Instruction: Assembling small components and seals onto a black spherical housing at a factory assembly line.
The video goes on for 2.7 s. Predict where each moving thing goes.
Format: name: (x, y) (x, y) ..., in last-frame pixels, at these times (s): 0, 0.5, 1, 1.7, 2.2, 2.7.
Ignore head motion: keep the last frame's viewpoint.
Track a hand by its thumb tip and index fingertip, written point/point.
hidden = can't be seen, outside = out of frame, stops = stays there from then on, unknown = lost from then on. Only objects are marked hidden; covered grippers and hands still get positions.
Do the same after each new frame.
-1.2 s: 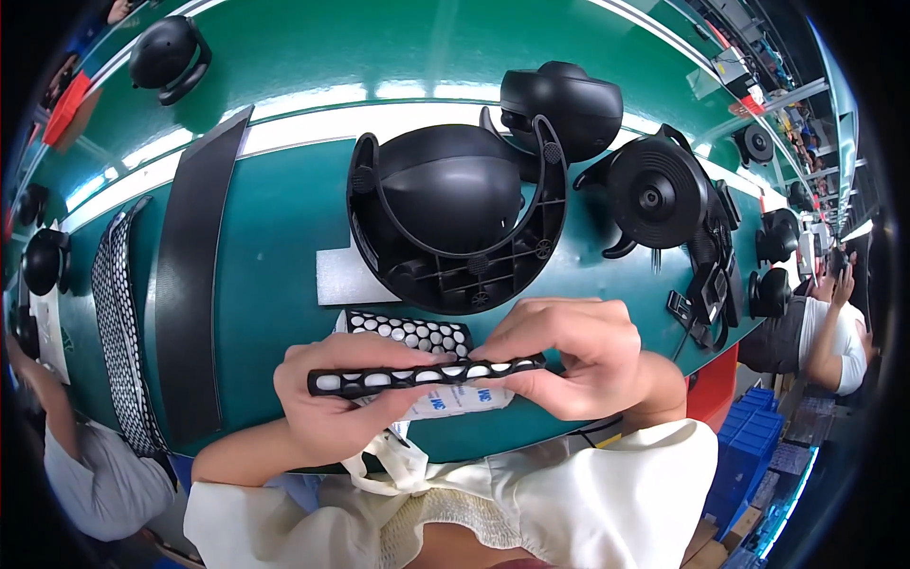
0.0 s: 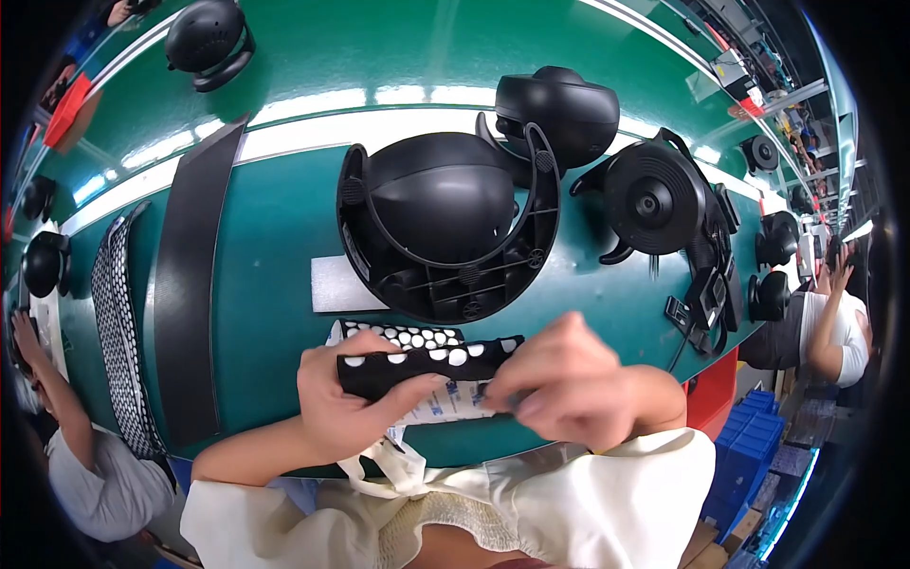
black strip of adhesive pads with white holes: (429, 364) (447, 400) (442, 402) (452, 416) (446, 411) (456, 401)
small round black rubber pad: (520, 400) (570, 222) (532, 244) (477, 276) stops
left hand: (443, 385)/(417, 363) (444, 417)/(446, 389) (441, 421)/(439, 387) (448, 434)/(455, 411) (441, 426)/(447, 400) (450, 420)/(451, 397)
right hand: (517, 395)/(523, 390) (551, 268)/(583, 215) (560, 300)/(546, 259) (502, 314)/(496, 303) (498, 308)/(474, 311) (527, 301)/(538, 262)

